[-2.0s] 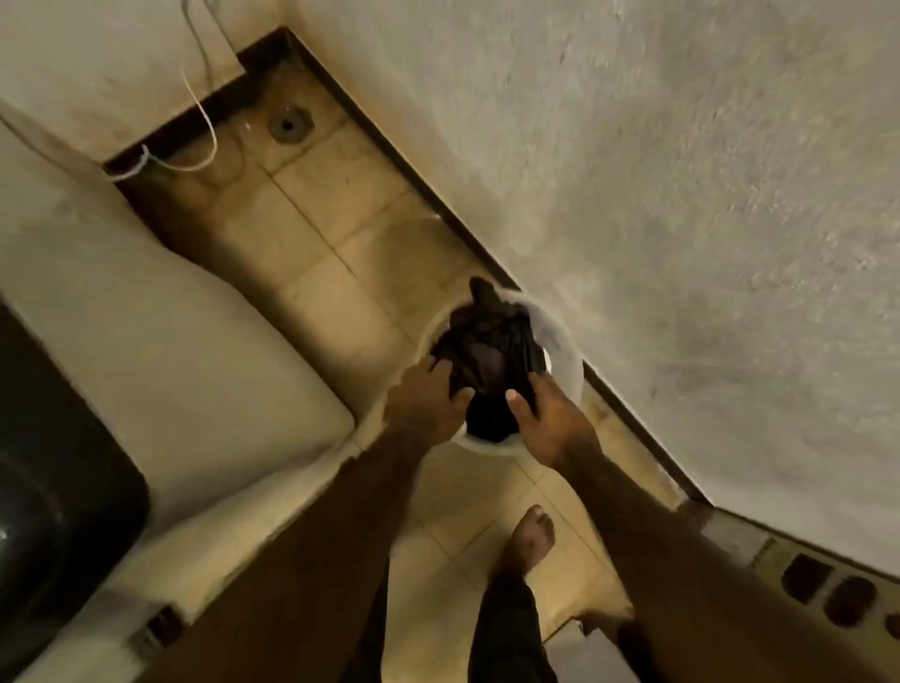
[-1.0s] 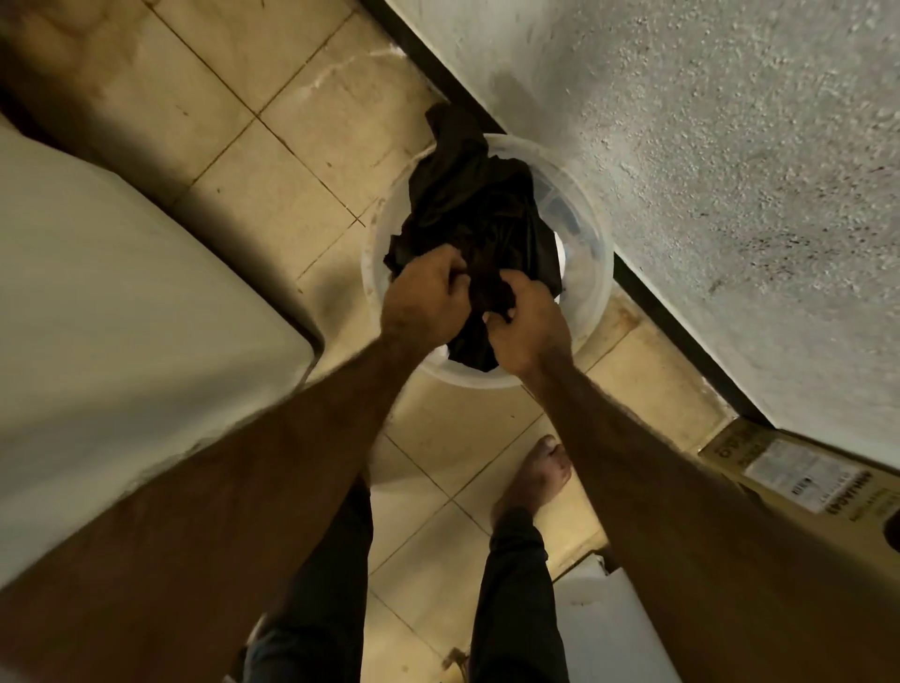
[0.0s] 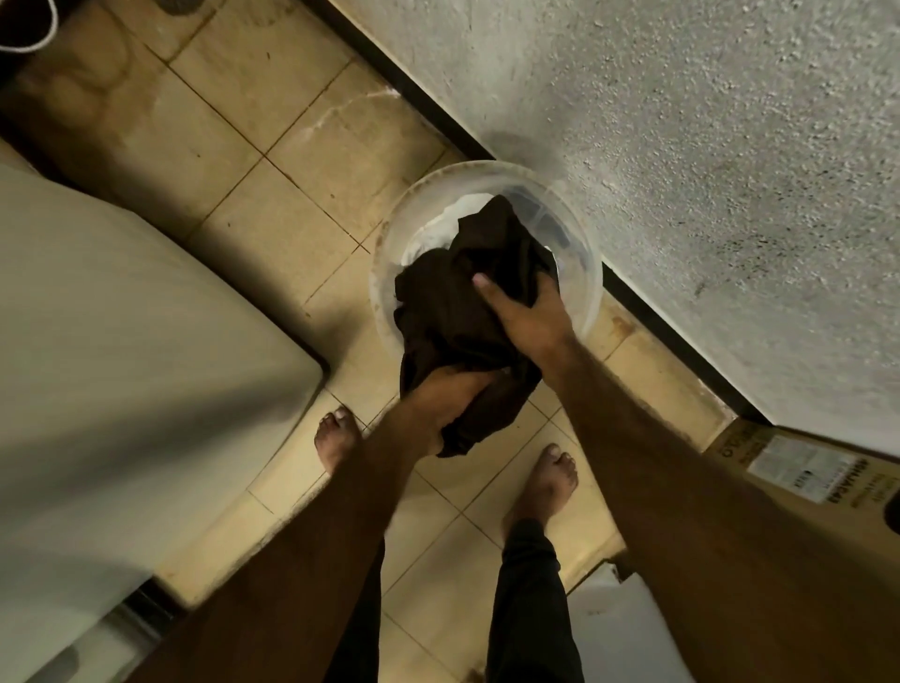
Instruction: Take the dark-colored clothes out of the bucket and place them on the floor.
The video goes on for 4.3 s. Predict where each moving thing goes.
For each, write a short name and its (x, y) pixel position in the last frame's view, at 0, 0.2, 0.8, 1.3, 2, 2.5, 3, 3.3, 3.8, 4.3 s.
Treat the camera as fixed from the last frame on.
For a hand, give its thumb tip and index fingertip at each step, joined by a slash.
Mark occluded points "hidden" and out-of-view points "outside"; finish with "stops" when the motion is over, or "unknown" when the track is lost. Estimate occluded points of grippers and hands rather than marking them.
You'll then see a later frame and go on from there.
dark brown garment: (467, 321) (470, 321) (468, 297) (474, 306) (464, 367) (476, 389) (486, 401) (468, 374) (455, 400) (441, 446)
left hand: (507, 371)/(503, 387) (481, 351)/(475, 348) (443, 272)/(430, 273) (462, 288)/(483, 307) (445, 296)/(476, 316) (480, 358)/(497, 345) (480, 420)/(516, 419) (447, 377)/(474, 346) (447, 333)/(425, 329) (398, 436)/(385, 438)
right hand: (477, 277)/(522, 277) (508, 311)/(518, 288) (484, 306)/(488, 301) (531, 267)/(517, 314) (500, 360)/(495, 344) (506, 289)/(515, 309) (551, 319)/(532, 338) (547, 298)/(541, 294) (502, 387)/(492, 362) (510, 407)/(540, 386)

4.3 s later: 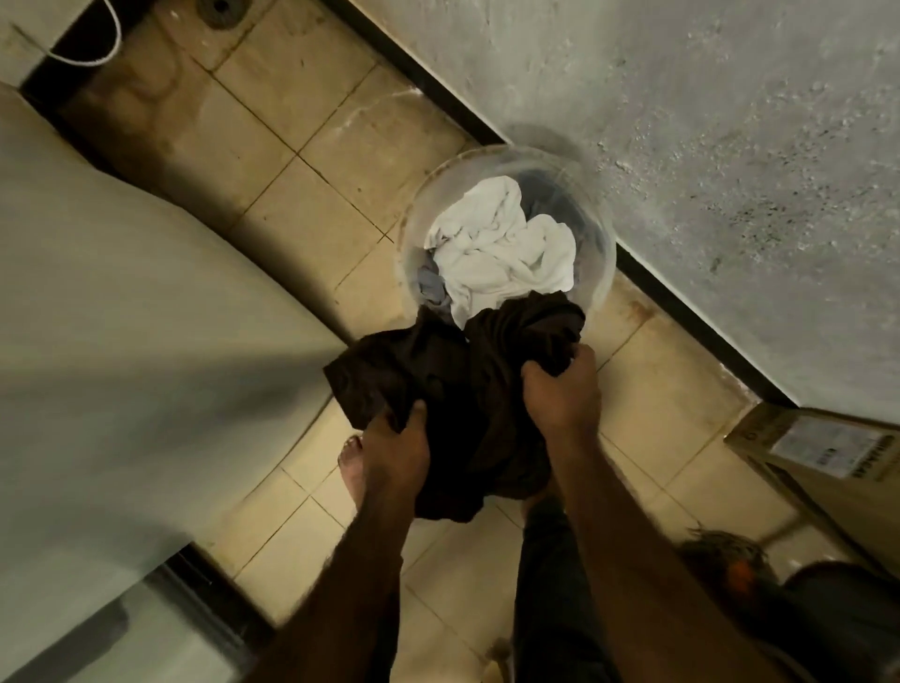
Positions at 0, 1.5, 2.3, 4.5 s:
dark brown garment: (461, 401) (469, 429) (473, 438) (507, 427)
left hand: (422, 390)/(410, 398) (474, 466)/(491, 478) (484, 381)/(481, 398) (488, 364)/(493, 369)
right hand: (526, 365)/(554, 348) (502, 420)/(496, 432) (514, 398)/(511, 414) (568, 375)/(560, 390)

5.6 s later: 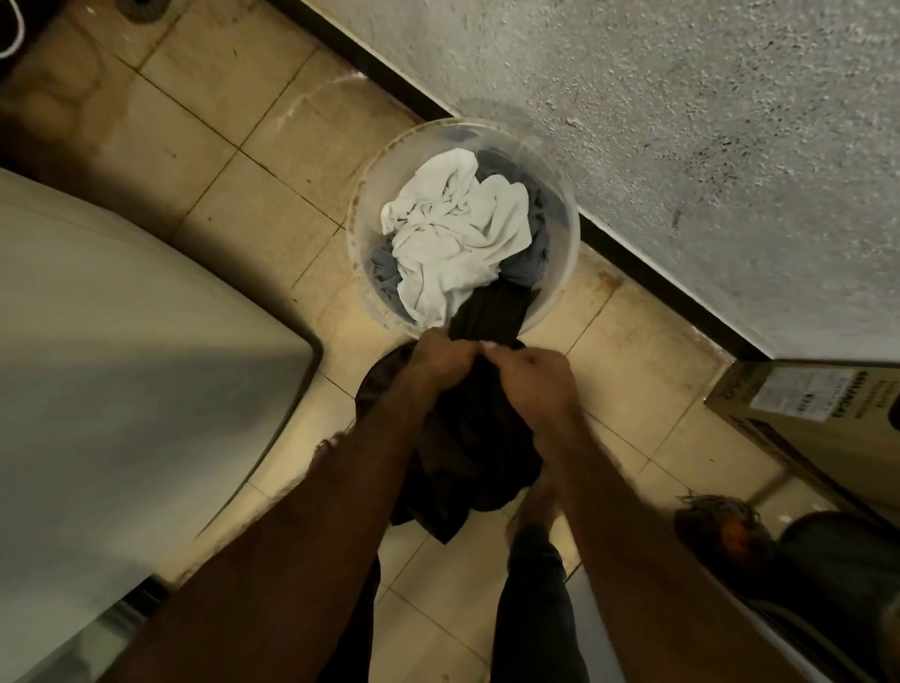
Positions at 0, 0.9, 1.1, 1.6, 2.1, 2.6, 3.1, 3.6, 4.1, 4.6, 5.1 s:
dark brown garment: (464, 423) (450, 419) (459, 413) (458, 418) (454, 429) (446, 418) (436, 422) (435, 431) (419, 430) (438, 438) (430, 429)
left hand: (489, 348)/(476, 345) (451, 321)/(479, 336) (466, 312)/(486, 324) (488, 303)/(496, 309) (481, 377)/(488, 368) (425, 344)/(447, 353) (428, 341)/(440, 347) (421, 388)/(419, 358) (374, 361)/(406, 373) (453, 313)/(448, 331) (435, 340)/(440, 336)
right hand: (487, 343)/(495, 360) (473, 331)/(481, 321) (477, 338)/(476, 330) (491, 384)/(468, 369) (440, 331)/(489, 324) (475, 346)/(471, 337) (457, 404)/(448, 411) (420, 335)/(463, 347) (441, 382)/(443, 369) (447, 430)/(441, 392) (441, 418)/(441, 359)

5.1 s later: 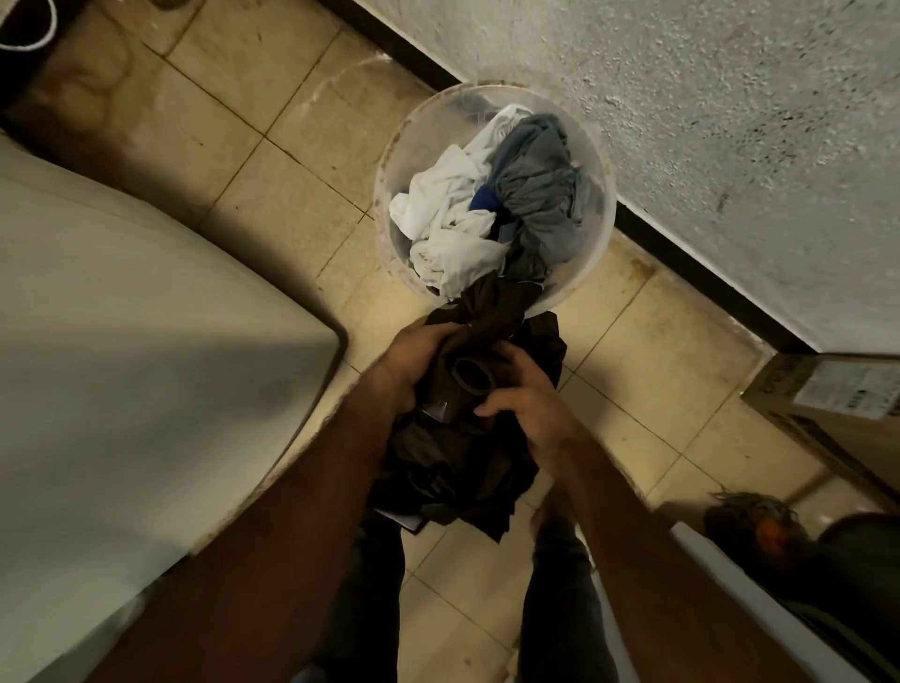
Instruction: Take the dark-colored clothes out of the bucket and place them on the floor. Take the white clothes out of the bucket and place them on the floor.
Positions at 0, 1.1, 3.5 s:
white garment: (446, 218) (446, 218) (511, 259)
left hand: (468, 330)/(471, 327) (476, 364)/(446, 355) (493, 252)/(502, 262)
right hand: (476, 411)/(473, 350) (476, 412)/(475, 420) (544, 254)/(527, 272)

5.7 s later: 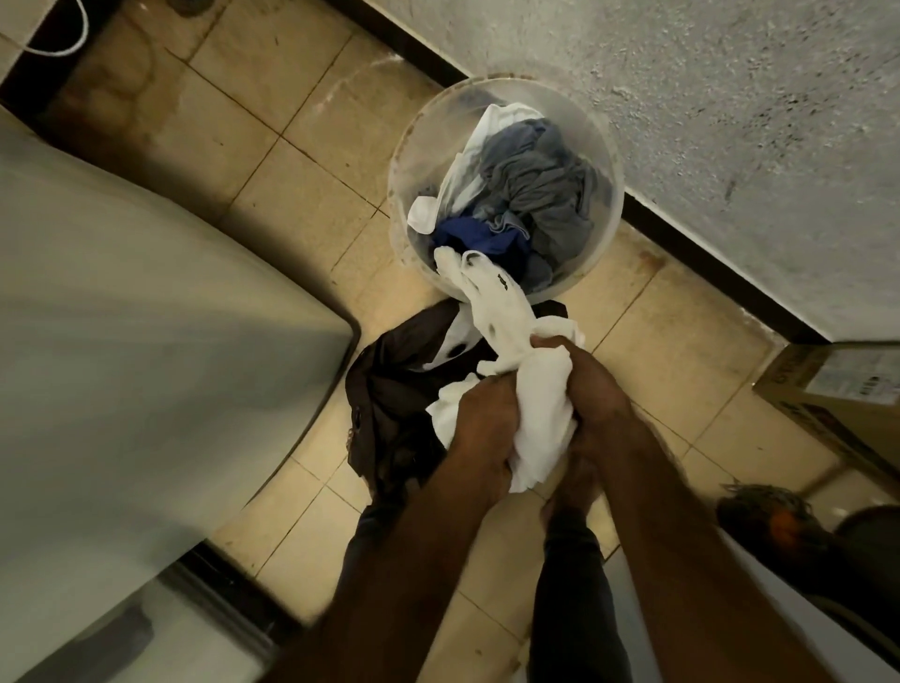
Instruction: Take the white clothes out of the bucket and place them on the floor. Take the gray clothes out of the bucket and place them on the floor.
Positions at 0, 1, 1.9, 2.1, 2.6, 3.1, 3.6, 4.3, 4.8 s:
white garment: (523, 383) (518, 173) (509, 177) (529, 157) (631, 263) (839, 323) (695, 309) stops
gray garment: (539, 190) (539, 190) (539, 190) (539, 190) (539, 190) (539, 190) (539, 190) (526, 169) (547, 129)
off-white cloth: hidden hidden hidden hidden (531, 198) (543, 227) (482, 240) (468, 220) (467, 228)
left hand: (522, 375)/(537, 378) (475, 158)/(502, 174) (457, 159)/(471, 171) (455, 150)/(476, 150) (577, 225)/(562, 239) (585, 282)/(585, 223) (516, 277)/(477, 252) (513, 275)/(501, 268) (521, 260)/(517, 268)
right hand: (541, 345)/(528, 353) (556, 145)/(564, 137) (501, 125)/(545, 111) (494, 206)/(583, 168) (721, 213)/(700, 206) (870, 282)/(847, 287) (691, 321)/(698, 325) (537, 221)/(572, 202) (592, 130)/(596, 137)

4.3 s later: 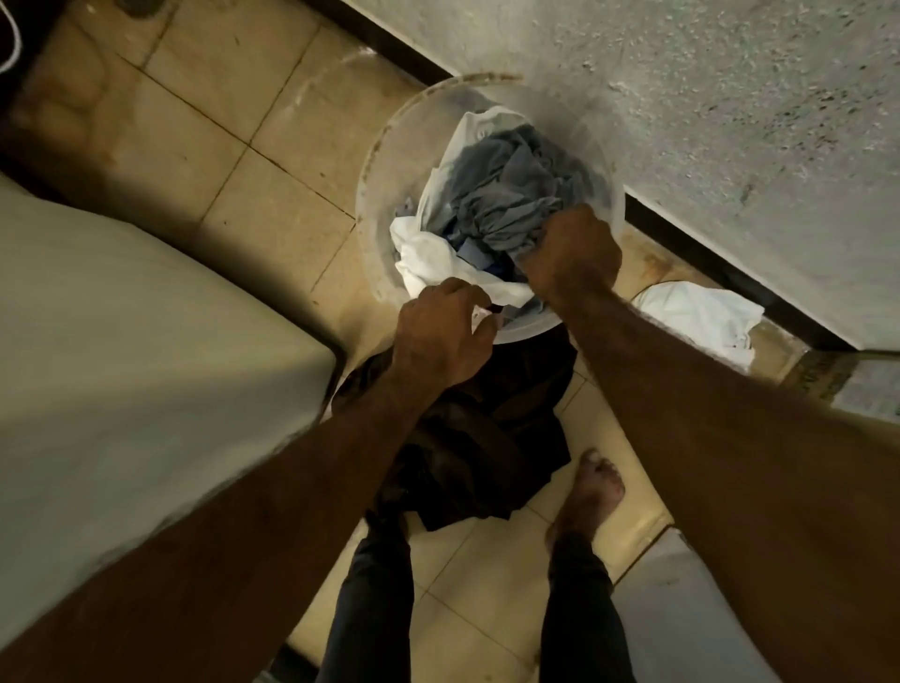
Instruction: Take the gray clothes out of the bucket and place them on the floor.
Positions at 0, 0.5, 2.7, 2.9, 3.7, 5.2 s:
gray garment: (506, 194) (521, 166) (497, 405) (502, 389) (489, 395) (491, 355)
off-white cloth: (439, 263) (437, 275) (420, 295) stops
left hand: (498, 315)/(485, 303) (506, 298)/(503, 306) unknown
right hand: (524, 248)/(564, 222) (581, 158)/(586, 166) (412, 527)/(389, 525) (460, 507)/(416, 478) (495, 320)/(507, 292) (476, 321)/(507, 299)

